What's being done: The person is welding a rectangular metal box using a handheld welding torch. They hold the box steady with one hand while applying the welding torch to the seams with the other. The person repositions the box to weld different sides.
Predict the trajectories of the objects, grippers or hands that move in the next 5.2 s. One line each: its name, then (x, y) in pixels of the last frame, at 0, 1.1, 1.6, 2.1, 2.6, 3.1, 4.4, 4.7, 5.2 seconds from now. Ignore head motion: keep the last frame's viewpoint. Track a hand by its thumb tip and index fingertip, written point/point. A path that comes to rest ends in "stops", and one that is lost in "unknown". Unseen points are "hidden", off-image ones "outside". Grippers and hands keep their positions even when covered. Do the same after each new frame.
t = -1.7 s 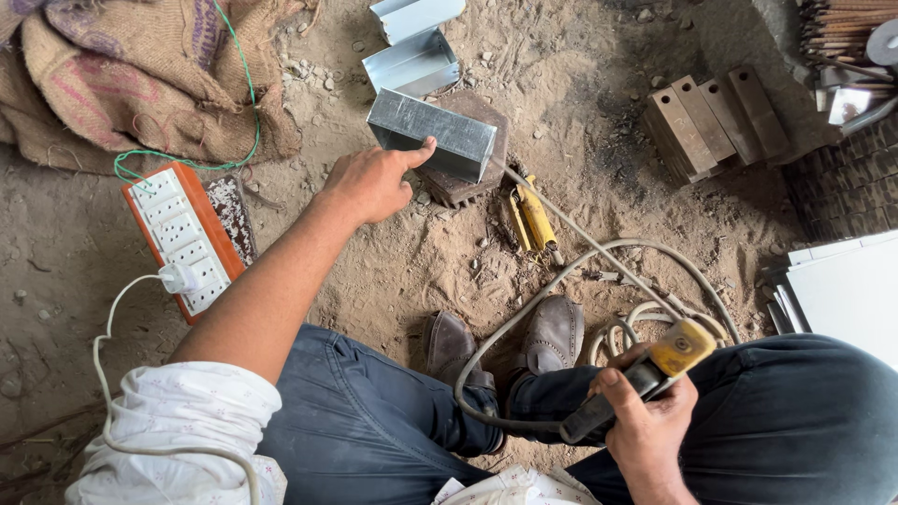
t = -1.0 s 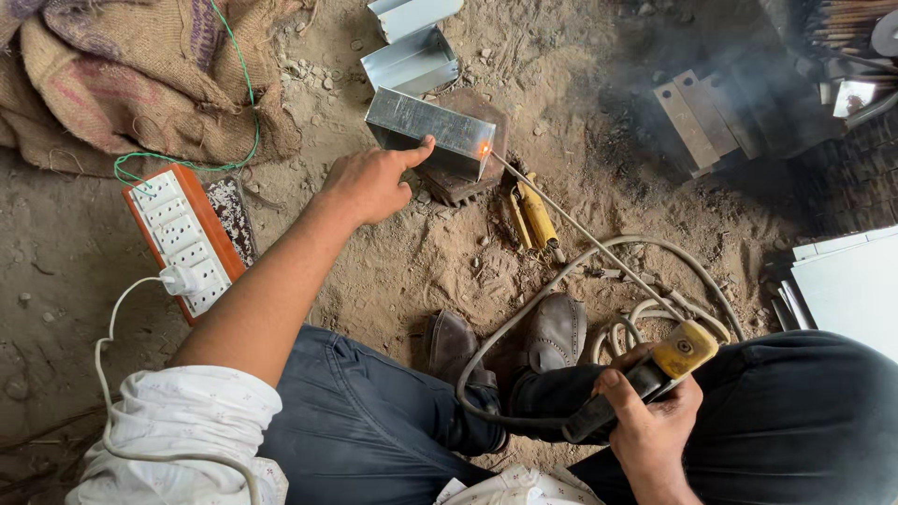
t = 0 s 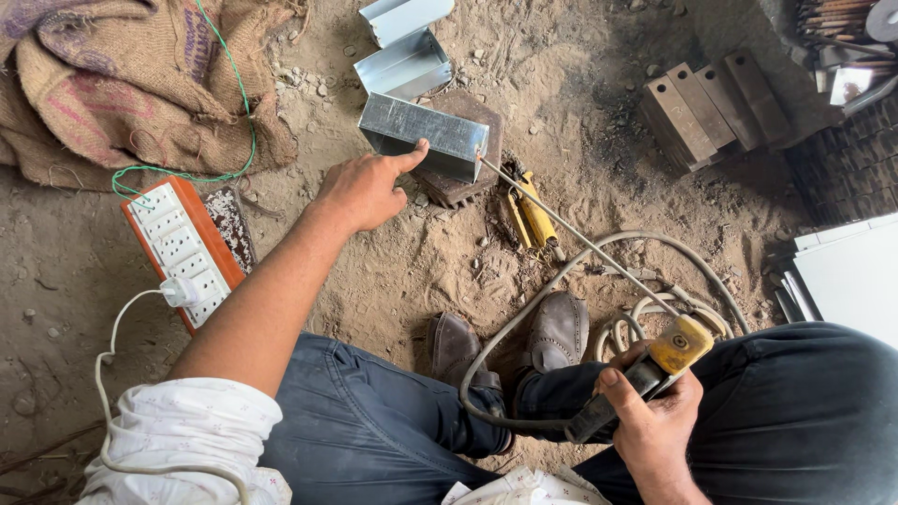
yellow and black welding torch with electrode rod: (657, 365) (670, 363) (661, 351) (660, 350) (660, 350) (660, 350) (675, 324) stops
left hand: (398, 196)/(427, 145) (395, 192)/(428, 142) (401, 185)/(418, 144) (391, 173)/(407, 145) (390, 171)/(402, 156) (385, 165)/(400, 152) (409, 192)/(409, 145) (403, 188)/(403, 145) (397, 180)/(399, 142)
right hand: (608, 372)/(620, 363) (620, 366)/(636, 356) (612, 358)/(628, 345) (611, 358)/(626, 345) (611, 358)/(628, 344) (613, 361)/(633, 344) (622, 331)/(647, 316) stops

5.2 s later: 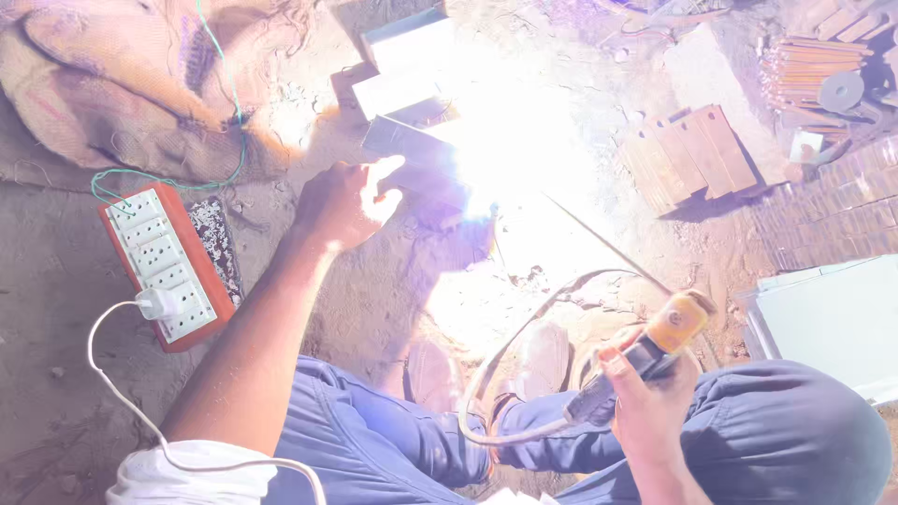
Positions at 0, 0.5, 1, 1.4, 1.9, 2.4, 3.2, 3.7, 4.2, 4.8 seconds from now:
yellow and black welding torch with electrode rod: (652, 348) (652, 349) (649, 350) (661, 351) (655, 349) (652, 350) (672, 350) (672, 350) (674, 345) (684, 350)
left hand: (395, 194)/(399, 157) (396, 198)/(396, 160) (395, 196)/(396, 160) (395, 199)/(395, 166) (396, 199)/(395, 176) (395, 199)/(394, 176) (395, 200)/(387, 201) (415, 165)/(415, 175) (398, 158)/(398, 158) (413, 154)/(416, 151)
right hand: (607, 350)/(628, 340) (607, 354)/(628, 341) (602, 354)/(623, 343) (614, 352)/(636, 341) (608, 354)/(630, 339) (605, 354)/(627, 339) (623, 348)/(645, 339) (625, 346)/(644, 339) (627, 343)/(644, 337) (635, 347)/(652, 343)

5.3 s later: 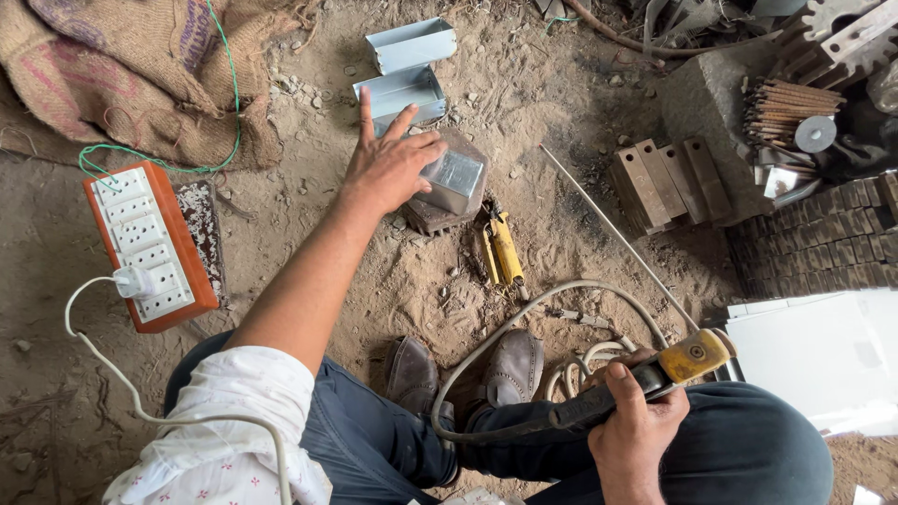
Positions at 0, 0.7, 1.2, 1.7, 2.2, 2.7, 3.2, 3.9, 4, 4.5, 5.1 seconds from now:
yellow and black welding torch with electrode rod: (661, 370) (630, 365) (620, 365) (619, 364) (625, 367) (620, 365) (621, 366) (642, 373) (641, 371) (638, 381) (622, 379)
left hand: (426, 195)/(442, 143) (426, 184)/(455, 134) (418, 218)/(423, 164) (413, 228)/(421, 170) (415, 228)/(421, 167) (418, 226)/(422, 166) (416, 224)/(422, 166) (410, 214)/(407, 172) stops
right hand: (616, 367)/(631, 359) (586, 366)/(607, 359) (574, 363)/(599, 360) (573, 365)/(598, 363) (581, 367)/(606, 362) (575, 369)/(601, 363) (576, 369)/(602, 362) (597, 369)/(620, 365) (596, 369)/(620, 364) (594, 380)/(615, 374) (578, 384)/(604, 374)

